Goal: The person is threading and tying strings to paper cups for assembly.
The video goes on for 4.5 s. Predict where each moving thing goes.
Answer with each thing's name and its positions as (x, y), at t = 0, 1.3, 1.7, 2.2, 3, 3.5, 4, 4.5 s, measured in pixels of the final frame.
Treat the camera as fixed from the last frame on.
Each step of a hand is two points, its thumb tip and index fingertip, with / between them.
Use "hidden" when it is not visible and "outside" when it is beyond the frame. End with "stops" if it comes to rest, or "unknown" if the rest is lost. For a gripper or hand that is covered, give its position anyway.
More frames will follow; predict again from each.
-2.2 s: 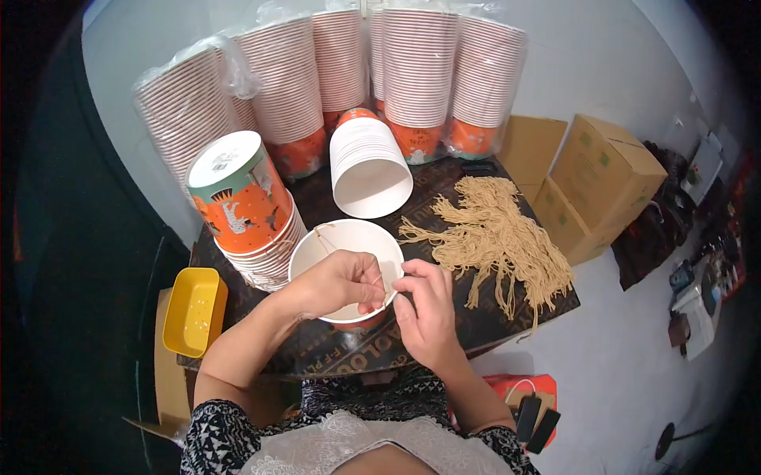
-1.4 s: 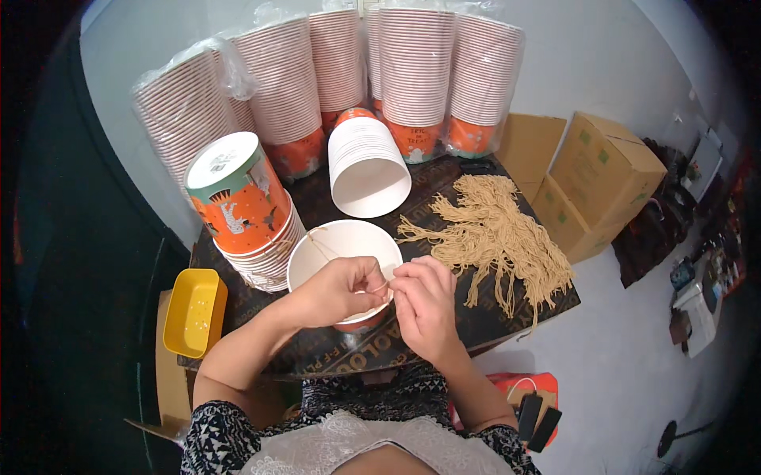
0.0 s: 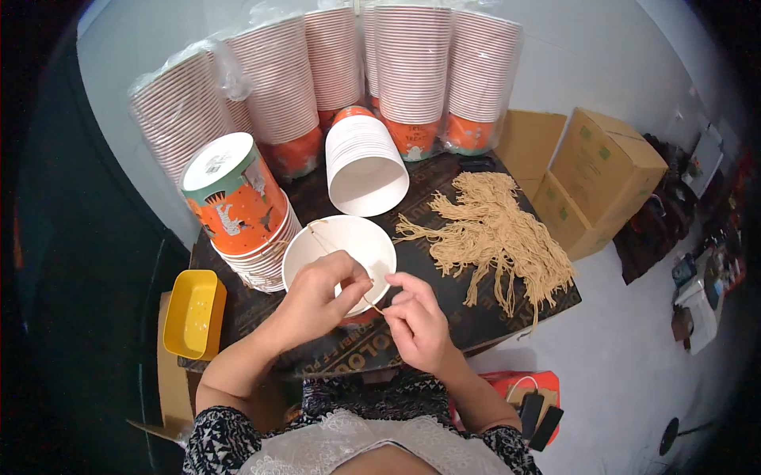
orange printed paper cup: (340, 264) (345, 271) (346, 271) (353, 279) (353, 280) (167, 311) (177, 149) (222, 188)
tan twine string: (367, 300) (378, 292) (379, 291) (405, 282) (342, 351) (226, 367) hidden hidden
left hand: (363, 288)/(358, 287) (371, 318)/(370, 313) (365, 325)/(369, 319) (349, 329)/(348, 331) (294, 289)/(291, 297) (128, 303)/(126, 303) (249, 155)/(246, 126) (335, 248)/(323, 239)
right hand: (386, 316)/(391, 314) (379, 323)/(380, 320) (380, 320)/(382, 317) (413, 302)/(411, 309) (353, 364)/(356, 360) (407, 342)/(399, 333) (416, 340)/(404, 340) (422, 254)/(417, 248)

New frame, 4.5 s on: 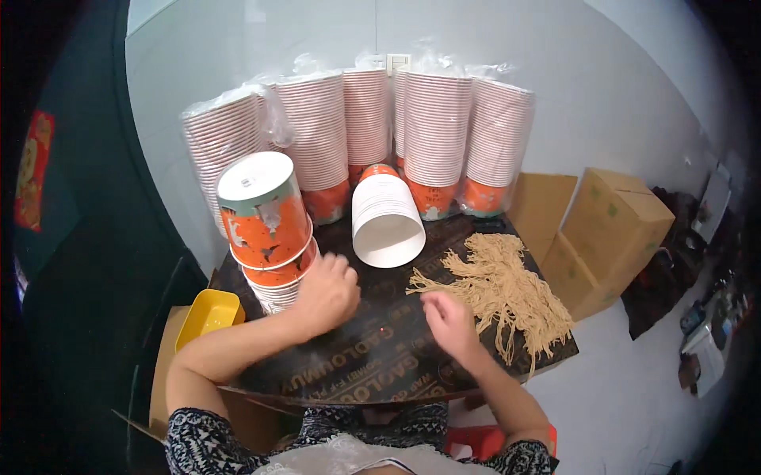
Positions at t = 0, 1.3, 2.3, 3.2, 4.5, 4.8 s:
orange printed paper cup: (388, 236) (393, 286) (358, 318) (362, 315) (350, 318) (348, 320)
left hand: (351, 291)/(342, 282) (382, 327)/(376, 300) (381, 355)/(377, 331) (373, 360)/(370, 347) (188, 325)/(186, 325) (189, 321)/(187, 319)
right hand: (429, 304)/(426, 298) (438, 274)/(437, 273) (402, 344)/(397, 339) (376, 364)/(379, 357) (364, 376)/(355, 363) (377, 370)/(374, 356)

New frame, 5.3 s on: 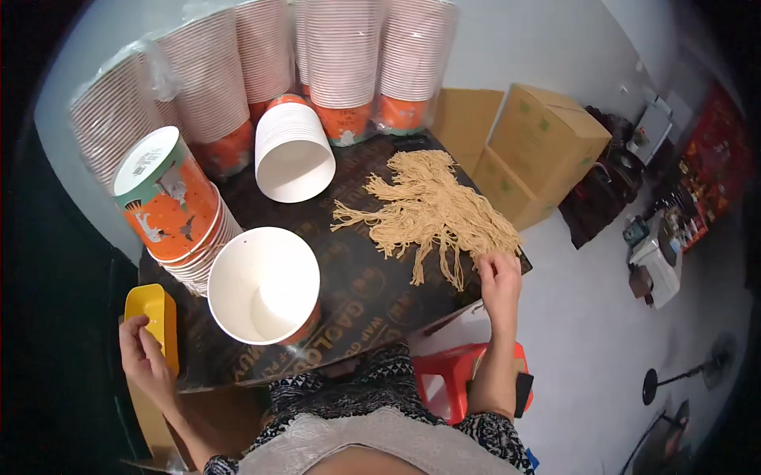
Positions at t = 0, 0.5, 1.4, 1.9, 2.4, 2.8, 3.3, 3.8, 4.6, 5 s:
orange printed paper cup: (265, 287) (265, 287) (265, 287) (265, 287) (265, 287) (265, 287) (265, 287) (267, 261) stops
tan twine string: hidden hidden (390, 315) (343, 304) (387, 307) (326, 296) (391, 304) (390, 306) (333, 273) (329, 249)
left hand: (139, 329)/(141, 318) (186, 324)/(191, 319) (242, 344)/(242, 316) (281, 327)/(275, 315) (323, 325)/(316, 324) (250, 291)/(249, 297) (256, 281)/(254, 285) (302, 290)/(313, 277) (322, 281)/(315, 287) (323, 271)/(317, 274)
right hand: (485, 263)/(485, 263) (465, 274)/(470, 276) (343, 382)/(345, 377) (349, 306)/(347, 296) (335, 327)/(336, 325) (330, 300)/(339, 308) (325, 295)/(335, 303) (316, 289)/(323, 296) (343, 282)/(336, 269) (345, 258)/(346, 256)

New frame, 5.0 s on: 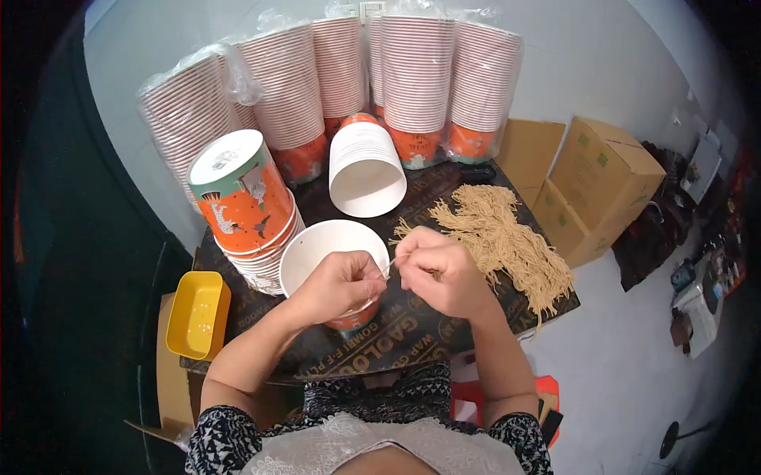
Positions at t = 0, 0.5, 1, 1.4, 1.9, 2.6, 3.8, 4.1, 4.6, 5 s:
tan twine string: (391, 266) (381, 267) (389, 272) (382, 275) (378, 266) (385, 293) (383, 293) (380, 293) (383, 291) (410, 300)
left hand: (382, 285)/(376, 287) (379, 279)/(371, 282) (378, 285)/(371, 284) (376, 281)/(372, 274) (375, 282)/(365, 275) (362, 271)/(357, 274) (377, 282)/(371, 280) (373, 278)/(371, 276) (375, 298)/(366, 294) (364, 299)/(361, 296)
right hand: (406, 276)/(406, 274) (394, 281)/(383, 263) (393, 287)/(391, 282) (386, 277)/(386, 273) (385, 277)/(376, 267) (389, 309)/(386, 305) (383, 294)/(383, 294) (383, 292)/(381, 294) (392, 290)/(384, 294) (432, 299)/(432, 302)

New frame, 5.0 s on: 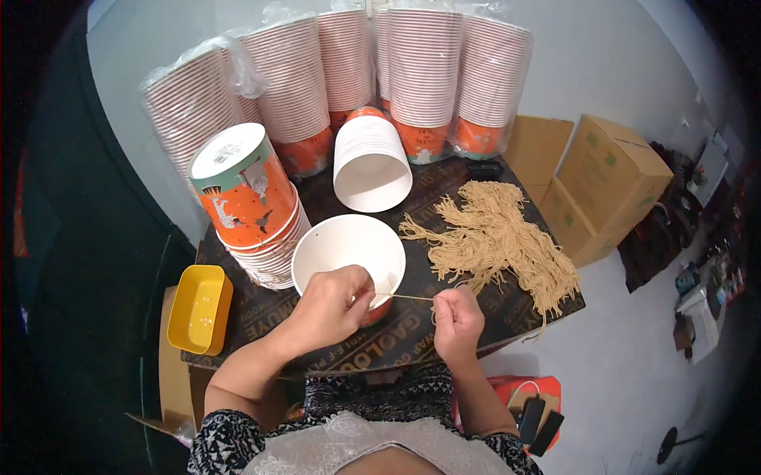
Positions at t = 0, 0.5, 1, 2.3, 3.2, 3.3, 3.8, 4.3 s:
orange printed paper cup: (348, 265) (345, 270) (366, 306) (342, 267) stops
tan twine string: (414, 298) (406, 277) (398, 242) (408, 283) (396, 267) stops
left hand: (367, 296)/(364, 294) (349, 279)/(361, 262) (318, 345)/(318, 338) (384, 347)/(378, 357) (325, 306)/(329, 316) (323, 304)/(327, 315) (323, 302)/(326, 312) (352, 299)/(373, 279)
right hand: (437, 297)/(437, 301) (381, 300)/(382, 291) (416, 261)/(407, 262) (421, 286)/(410, 281) (385, 320)/(392, 327) (382, 321)/(391, 329) (380, 317)/(389, 328) (375, 310)/(382, 319)

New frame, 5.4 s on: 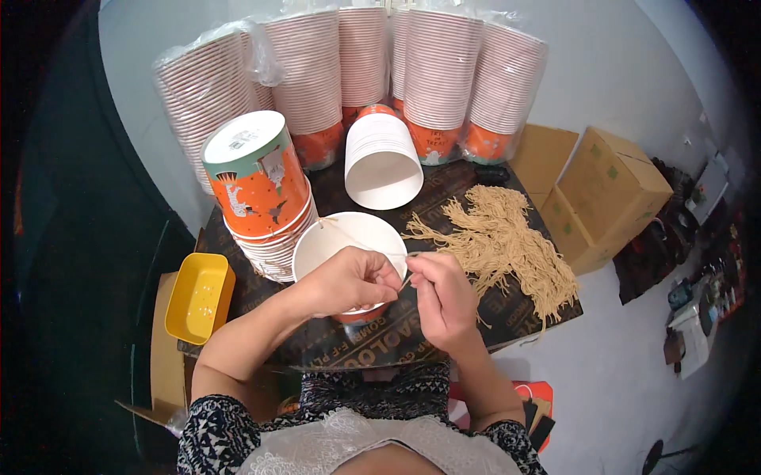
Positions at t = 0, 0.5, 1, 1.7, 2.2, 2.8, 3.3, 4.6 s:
orange printed paper cup: (351, 264) (352, 268) (353, 269) (349, 269) (351, 264) (348, 264) (355, 261) (364, 272)
tan twine string: (404, 264) (399, 278) (398, 289) (394, 281) (393, 282) (395, 289) (387, 298) (392, 279)
left hand: (394, 295)/(393, 293) (391, 298)/(390, 295) (394, 298)/(392, 296) (393, 297)/(386, 294) (387, 296)/(382, 290) (389, 296)/(379, 291) (373, 275)/(364, 276) (377, 330)/(379, 322)
right hand: (422, 279)/(413, 262) (415, 282)/(411, 265) (405, 292)/(407, 289) (407, 289)/(406, 282) (399, 291)/(395, 284) (398, 293)/(404, 290) (398, 314)/(405, 309) (396, 309)/(404, 308)

